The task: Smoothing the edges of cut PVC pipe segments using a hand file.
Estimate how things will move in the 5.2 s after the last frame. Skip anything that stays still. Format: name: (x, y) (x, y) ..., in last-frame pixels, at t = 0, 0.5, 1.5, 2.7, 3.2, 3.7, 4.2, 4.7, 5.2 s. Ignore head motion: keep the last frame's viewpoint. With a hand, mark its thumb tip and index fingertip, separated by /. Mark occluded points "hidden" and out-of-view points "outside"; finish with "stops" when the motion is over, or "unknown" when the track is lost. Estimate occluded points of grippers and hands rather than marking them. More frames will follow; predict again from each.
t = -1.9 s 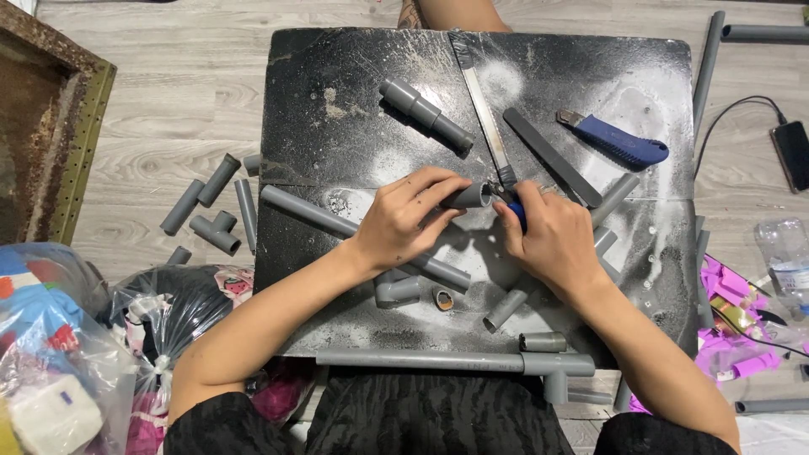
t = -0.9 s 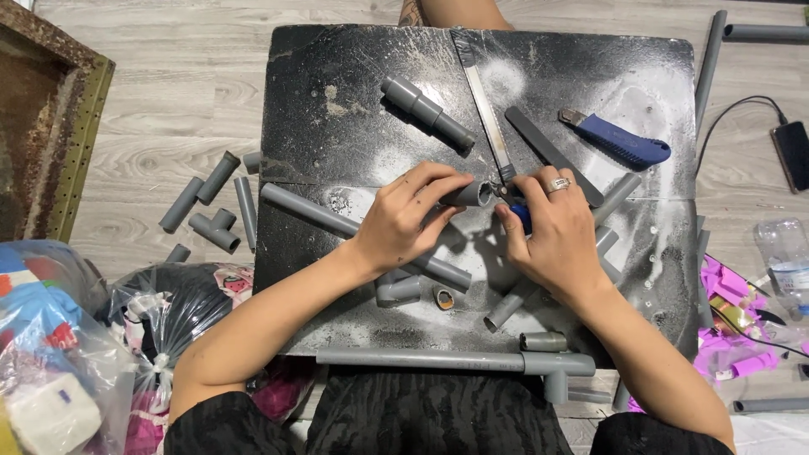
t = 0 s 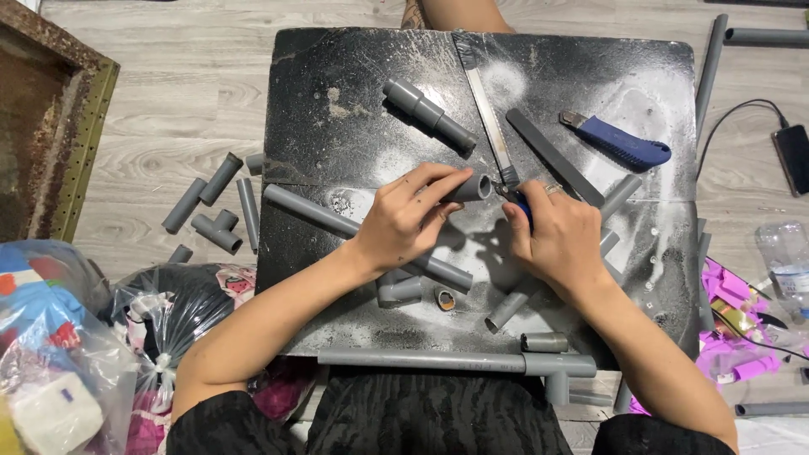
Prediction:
right hand: (510, 204)/(525, 195) (510, 203)/(516, 191) (504, 204)/(511, 191) (503, 199)/(507, 182) (502, 201)/(510, 186) (504, 199)/(515, 182) (504, 198)/(511, 187) (505, 197)/(518, 189) (502, 200)/(514, 184)

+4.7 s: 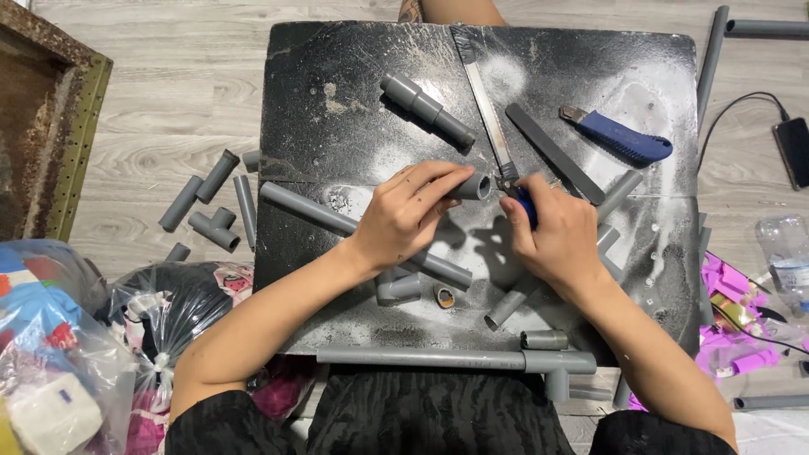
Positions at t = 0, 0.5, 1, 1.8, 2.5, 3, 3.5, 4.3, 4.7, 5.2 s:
short gray PVC pipe segment: (464, 187) (465, 191) (461, 179) (486, 265) (543, 256) (433, 201) (419, 165) (438, 173) (441, 179) (434, 173)
blue-handled flush cutters: (520, 198) (515, 200) (544, 181) (550, 165) (495, 49) (572, 142) (531, 176) stops
flat dark hand file: (555, 154) (555, 154) (555, 154) (555, 154) (555, 154) (555, 154) (555, 154) (565, 147) (555, 137) (484, 184)
left hand: (458, 192)/(471, 171) (458, 194)/(473, 172) (455, 189)/(465, 163) (488, 265)/(505, 247) (572, 229)/(596, 226) (433, 190)/(437, 186) (418, 177)/(432, 142) (446, 187)/(440, 154) (450, 192)/(440, 163) (443, 181)/(437, 156)
right hand: (506, 197)/(519, 189) (503, 200)/(514, 184) (525, 174)/(547, 167) (519, 160)/(538, 143) (460, 49)/(473, 44) (540, 146)/(556, 124) (566, 143)/(575, 159) (579, 159)/(582, 152) (557, 158)/(559, 143) (504, 210)/(482, 179)

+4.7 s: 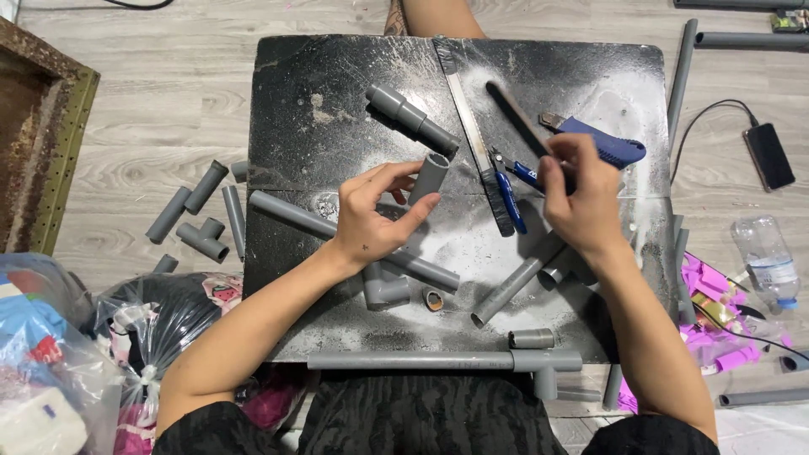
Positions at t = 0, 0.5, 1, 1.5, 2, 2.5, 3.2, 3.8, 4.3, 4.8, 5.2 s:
short gray PVC pipe segment: (429, 179) (421, 174) (430, 189) (415, 170) (428, 176) (440, 197) (432, 195) (448, 208) (446, 195) (447, 199) (417, 155)
flat dark hand file: (531, 133) (463, 178) (469, 174) (471, 177) (463, 168) (453, 163) (449, 175) (460, 161) (435, 198) (454, 159) (494, 130)
left hand: (438, 193)/(427, 164) (430, 182)/(424, 157) (439, 199)/(437, 176) (425, 178)/(421, 155) (444, 184)/(435, 160) (454, 205)/(454, 184) (454, 201)/(446, 181) (458, 218)/(454, 196) (452, 207)/(450, 184) (452, 207)/(455, 181) (418, 161)/(426, 132)
right hand: (542, 158)/(543, 144) (490, 210)/(468, 179) (483, 212)/(464, 178) (479, 215)/(462, 184) (481, 211)/(466, 177) (486, 208)/(469, 175) (485, 220)/(467, 185) (487, 214)/(472, 175) (474, 239)/(449, 208) (493, 212)/(476, 178) (531, 187)/(528, 146)

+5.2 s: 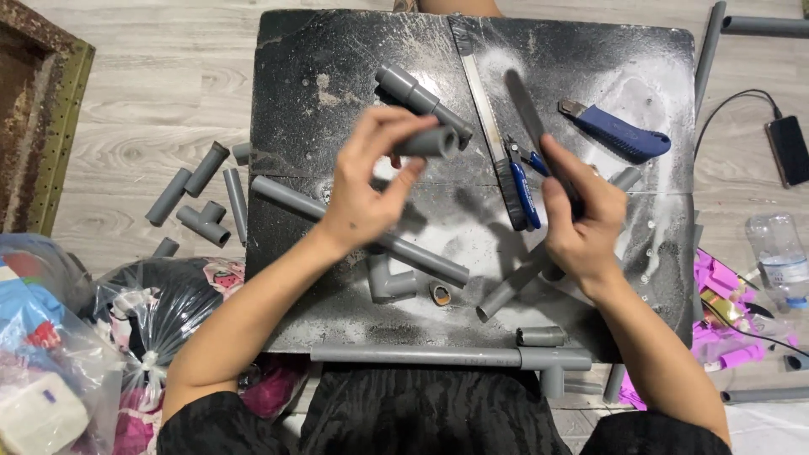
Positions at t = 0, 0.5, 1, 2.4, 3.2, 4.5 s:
short gray PVC pipe segment: (426, 143) (427, 167) (428, 175) (439, 190) (437, 175) (448, 188)
flat dark hand file: (542, 136) (491, 192) (491, 191) (493, 203) (486, 193) (491, 209)
left hand: (426, 150)/(436, 118) (420, 158)/(444, 147) (428, 167)/(438, 161) (435, 188)/(443, 175) (433, 174)/(439, 162) (442, 190)/(451, 184)
right hand: (547, 180)/(545, 137) (530, 202)/(492, 193) (533, 196)/(493, 189) (516, 208)/(486, 199) (495, 206)/(478, 191) (506, 211)/(481, 202)

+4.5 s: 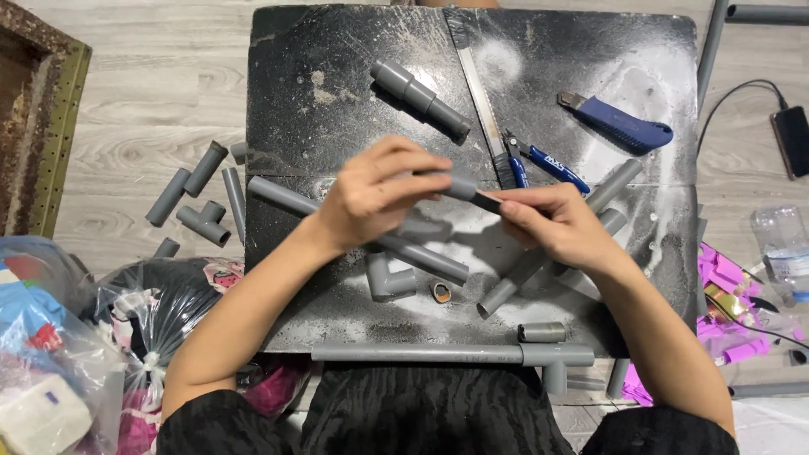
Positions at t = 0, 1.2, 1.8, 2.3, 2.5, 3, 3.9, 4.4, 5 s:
short gray PVC pipe segment: (449, 185) (450, 178) (450, 189) (454, 186) (451, 189) (436, 150) (447, 160) (454, 170) (453, 163)
flat dark hand file: (493, 205) (509, 199) (507, 207) (514, 206) (502, 209) (547, 129) (499, 153) (490, 170) (490, 166)
left hand: (442, 186)/(452, 180) (440, 178)/(445, 181) (449, 199)/(447, 202) (455, 197)/(451, 197) (454, 198)/(447, 201) (434, 158)/(436, 130) (446, 169)/(452, 144) (454, 179)/(460, 157) (451, 171)/(463, 150)
right hand: (509, 206)/(484, 197) (533, 198)/(510, 211) (520, 199)/(500, 217) (532, 198)/(511, 220) (515, 208)/(499, 228) (567, 170)/(553, 131) (526, 195)/(506, 161) (501, 205)/(488, 173) (500, 207)/(488, 172)

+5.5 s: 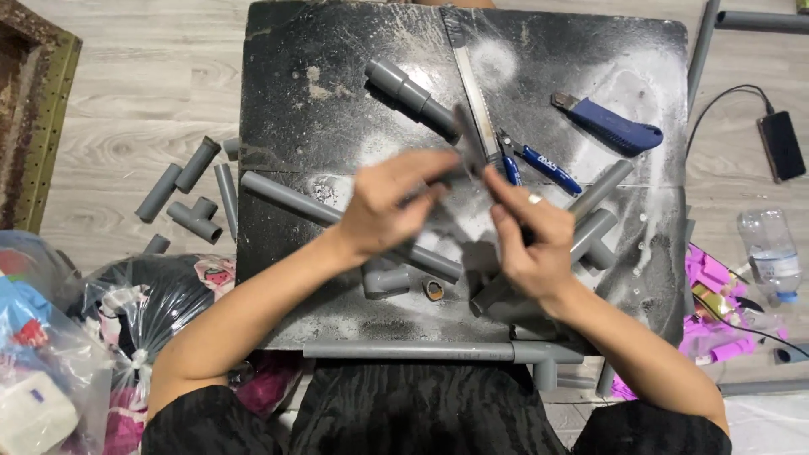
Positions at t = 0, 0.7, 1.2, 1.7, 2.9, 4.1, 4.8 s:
short gray PVC pipe segment: (453, 169) (444, 162) (442, 170) (435, 162) (421, 164) (421, 163) (401, 142)
flat dark hand file: (482, 164) (497, 149) (478, 179) (473, 182) (468, 180) (480, 193) (489, 188)
left hand: (451, 181)/(462, 160) (442, 174)/(447, 140) (446, 178)/(451, 154) (437, 170)/(444, 144) (426, 164)/(427, 147) (415, 157)/(428, 145) (401, 141)/(408, 122)
right hand: (494, 204)/(484, 173) (514, 191)/(507, 155) (487, 215)/(475, 182) (482, 221)/(471, 188) (476, 216)/(464, 186) (512, 216)/(479, 196) (520, 205)/(494, 192)

